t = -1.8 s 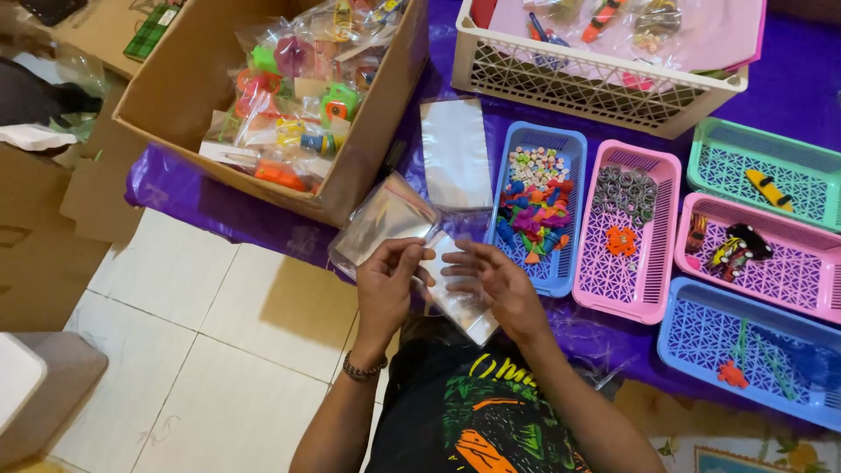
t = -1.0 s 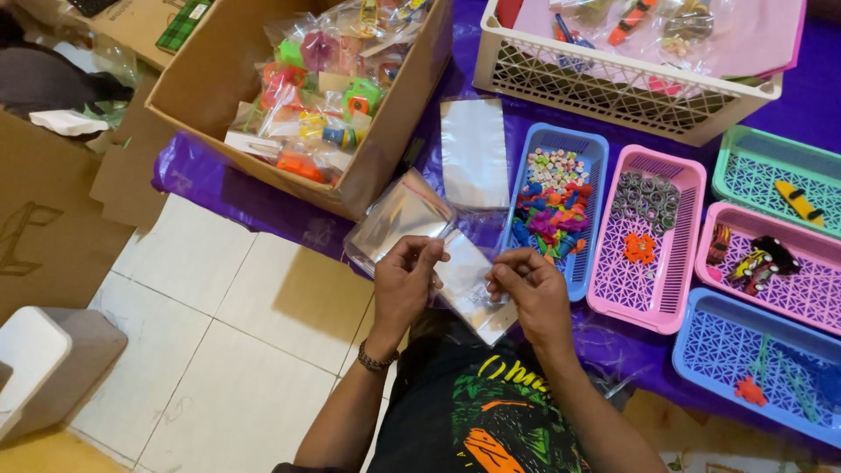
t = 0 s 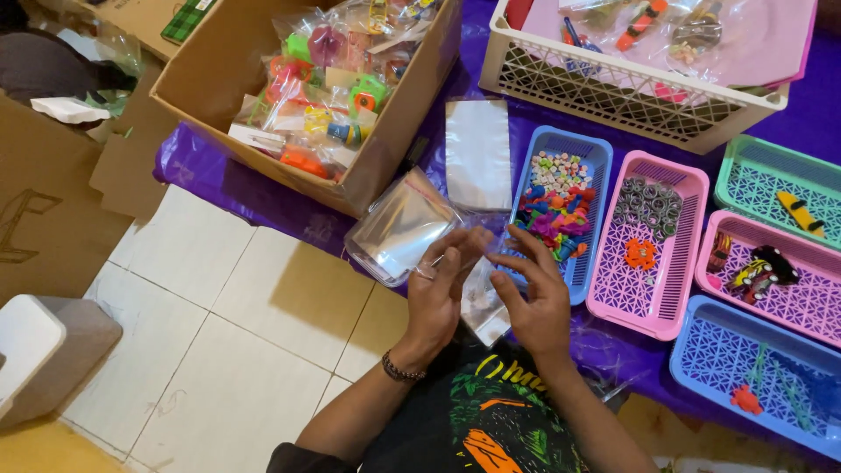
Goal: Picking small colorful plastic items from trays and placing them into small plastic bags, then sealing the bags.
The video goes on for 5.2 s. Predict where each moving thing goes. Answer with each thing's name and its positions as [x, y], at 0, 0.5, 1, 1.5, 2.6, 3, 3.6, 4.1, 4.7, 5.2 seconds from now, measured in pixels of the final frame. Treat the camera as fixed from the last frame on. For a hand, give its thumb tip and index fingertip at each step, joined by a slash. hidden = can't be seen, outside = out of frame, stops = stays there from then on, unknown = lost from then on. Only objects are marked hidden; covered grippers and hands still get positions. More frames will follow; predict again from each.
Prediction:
small clear plastic bag: [467, 258] [498, 253] [508, 251] [495, 249] [475, 249] [479, 248] [481, 251] [494, 248] [482, 252] [470, 245]
left hand: [455, 250]/[462, 226] [478, 258]/[490, 220] [488, 247]/[509, 225] [472, 242]/[476, 203] [481, 249]/[469, 208] [476, 245]/[466, 202] [479, 246]/[455, 203] [477, 244]/[448, 194] [453, 234]/[464, 219] [434, 225]/[450, 211]
right hand: [492, 272]/[489, 256] [509, 262]/[517, 245] [510, 264]/[521, 255] [493, 276]/[498, 254] [490, 273]/[494, 247] [488, 276]/[496, 240] [510, 273]/[519, 232] [510, 279]/[526, 233] [496, 281]/[512, 235] [600, 251]/[597, 238]

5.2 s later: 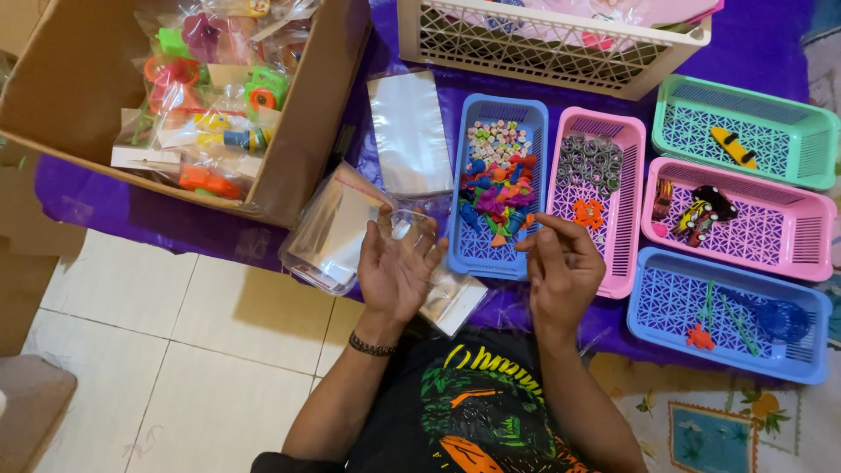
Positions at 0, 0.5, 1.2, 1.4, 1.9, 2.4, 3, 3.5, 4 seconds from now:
small clear plastic bag: [413, 239] [433, 231] [431, 216] [437, 215] [447, 215] [447, 221] [459, 227] stops
small blue plastic toy: hidden hidden [514, 211] [493, 225] [474, 226] [440, 213] [454, 211] stops
left hand: [371, 224]/[385, 207] [396, 207]/[410, 191] [391, 197]/[398, 175] [394, 197]/[401, 174] [415, 200]/[429, 181] [415, 207]/[436, 192] [423, 208]/[442, 189] stops
right hand: [543, 229]/[539, 215] [472, 229]/[471, 218] [511, 229]/[517, 223] [493, 235]/[509, 220] [477, 246]/[494, 222] [538, 225]/[542, 225] [532, 228]/[531, 216] [524, 232]/[525, 222] [534, 250]/[542, 249]

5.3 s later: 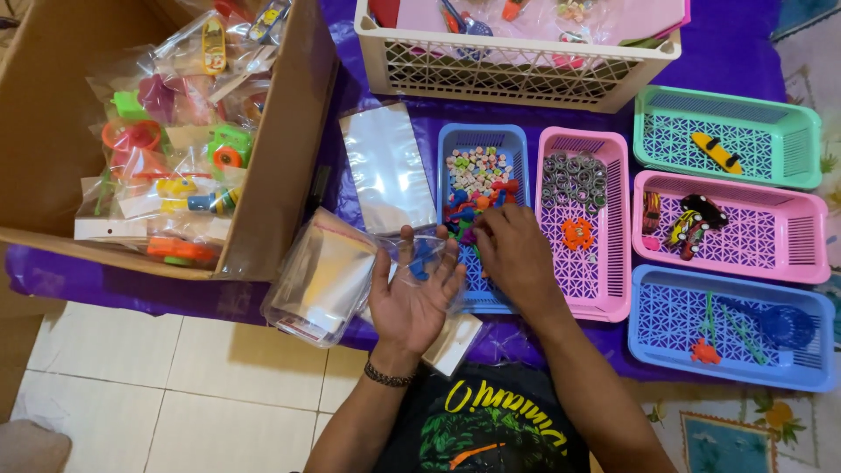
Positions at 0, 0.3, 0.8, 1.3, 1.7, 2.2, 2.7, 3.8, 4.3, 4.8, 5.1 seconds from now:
small blue plastic toy: [420, 260] [423, 259] [430, 258] [428, 258] [426, 251] [429, 251] [429, 251] [432, 252] [428, 238] [428, 248] [428, 254]
small purple plastic toy: hidden [475, 233] [456, 251] [438, 269] [426, 269] [428, 269] [428, 269] [433, 270] [432, 274] [432, 275] [441, 279]
left hand: [382, 252]/[407, 228] [383, 251]/[410, 229] [389, 247]/[417, 229] [386, 244]/[415, 228] [381, 250]/[410, 225] [385, 251]/[414, 227] [384, 251]/[413, 227] [388, 250]/[419, 227] [386, 262]/[409, 217] stops
right hand: [476, 231]/[479, 225] [502, 240]/[489, 233] [493, 309]/[498, 310] [498, 282]/[489, 272] [508, 235]/[504, 231] [506, 221]/[501, 215] [500, 230]/[492, 223] [519, 249]/[505, 248] [455, 292]/[439, 281] [463, 296]/[429, 286] [469, 293]/[439, 297]

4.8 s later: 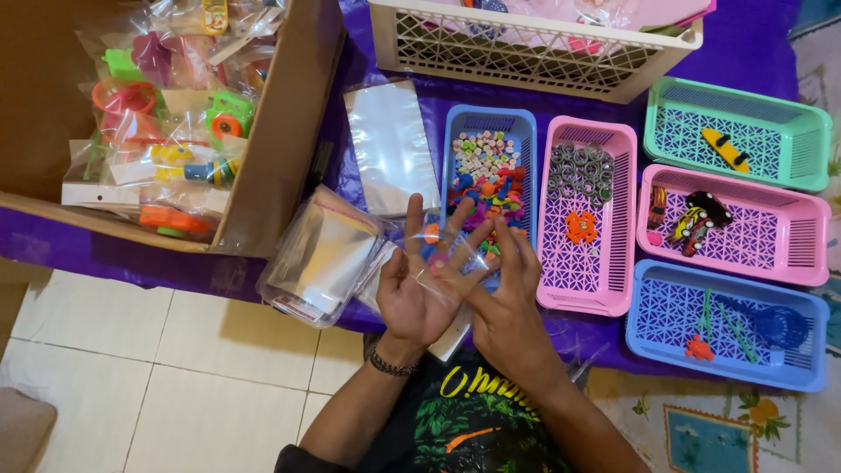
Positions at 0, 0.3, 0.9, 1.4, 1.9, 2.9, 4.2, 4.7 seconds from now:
small clear plastic bag: [443, 258] [443, 258] [445, 259] [450, 262] [453, 263] [447, 267] [456, 259] [460, 256]
small blue plastic toy: [434, 233] [434, 239] [433, 251] [435, 252] [439, 257] hidden [446, 259] hidden
small pink plastic toy: [438, 268] [443, 278] [447, 279] [452, 283] [451, 283] [449, 293] [454, 282] [464, 273]
small orange plastic toy: [431, 233] [429, 231] [434, 234] [437, 235] [441, 237] [438, 237] [445, 237] [448, 239]
left hand: [398, 250]/[412, 196] [395, 248]/[413, 195] [397, 251]/[415, 197] [400, 251]/[421, 198] [407, 251]/[430, 197] [403, 252]/[425, 198] [414, 250]/[434, 195] [414, 252]/[436, 197]
right hand: [469, 283]/[435, 272] [475, 281]/[444, 283] [449, 289]/[459, 280] [452, 286]/[451, 267] [453, 287]/[457, 279] [449, 291]/[448, 277] [455, 283]/[451, 251] [455, 286]/[434, 265]

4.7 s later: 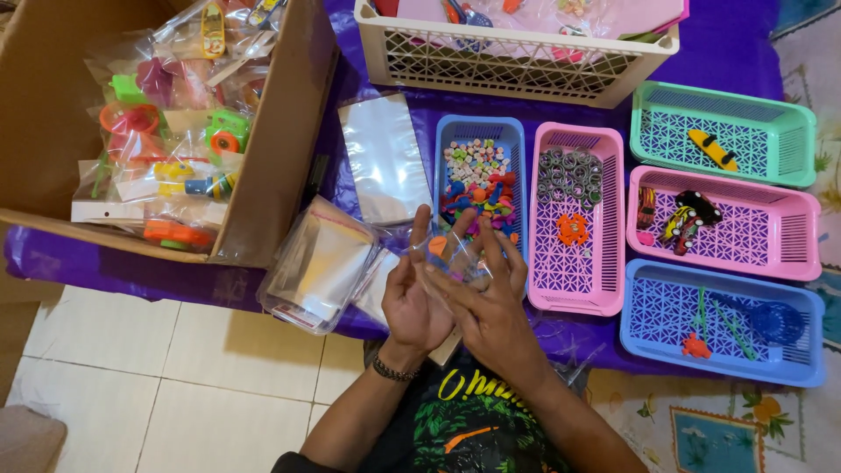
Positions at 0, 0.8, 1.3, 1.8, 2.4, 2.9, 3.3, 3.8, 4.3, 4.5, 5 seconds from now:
small clear plastic bag: [449, 260] [443, 268] [443, 269] [438, 267] [413, 263] [427, 272] [410, 267] [410, 265] [416, 268] [418, 270] [421, 274]
small purple plastic toy: hidden hidden hidden hidden [412, 257] [428, 266] [411, 258] [413, 256] [418, 258] stops
small pink plastic toy: [455, 277] hidden hidden hidden [411, 273] [428, 282] [411, 273] [413, 273] stops
small orange plastic toy: [438, 244] [432, 272] [431, 269] [419, 263] [393, 255] [413, 262] [392, 253] [395, 254] [401, 256] stops
small pink plastic toy: hidden hidden hidden hidden hidden hidden hidden hidden [509, 244] [479, 289] [425, 286]
left hand: [405, 258]/[426, 205] [397, 255]/[416, 205] [397, 246]/[415, 203] [392, 249]/[413, 202] [376, 249]/[389, 197] [398, 253]/[412, 202] [373, 243]/[383, 200] [370, 244]/[388, 201] [373, 245]/[396, 203] stops
right hand: [446, 289]/[425, 269] [444, 292]/[439, 278] [487, 305]/[434, 279] [485, 304]/[424, 273] [535, 273]/[517, 258] [458, 291]/[466, 287] [514, 245]/[512, 240] [503, 205]/[510, 203] [517, 244]/[512, 230] [483, 297]/[482, 284] [478, 300]/[449, 293]

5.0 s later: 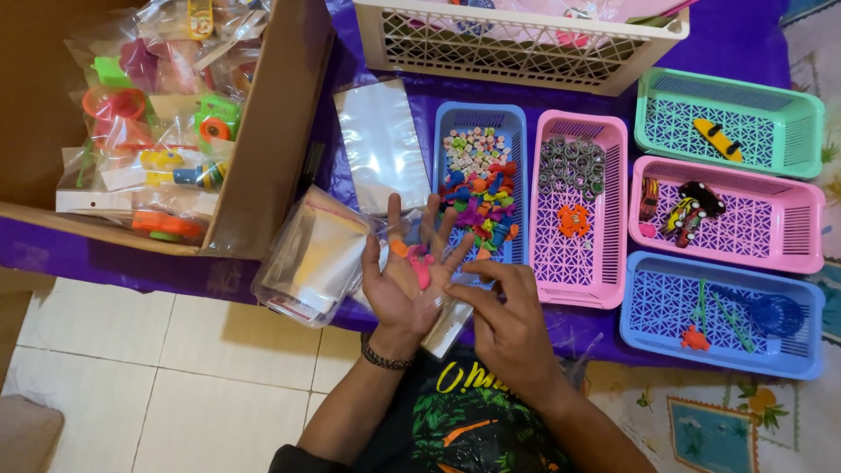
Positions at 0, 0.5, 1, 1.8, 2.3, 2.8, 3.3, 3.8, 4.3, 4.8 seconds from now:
small pink plastic toy: [424, 279] [424, 273] [417, 271] [419, 269] [425, 271] [426, 270] [418, 267] [412, 265] stops
small orange plastic toy: hidden hidden hidden hidden hidden [429, 280] [422, 276] [416, 274] stops
right hand: [479, 294]/[450, 287] [484, 302]/[430, 272] [496, 271]/[484, 260] [506, 190]/[507, 184] [489, 274]/[495, 262] [489, 279]/[478, 274] [501, 207]/[499, 203] [507, 229]/[490, 224] [502, 215]/[499, 208] [482, 234]/[479, 226]

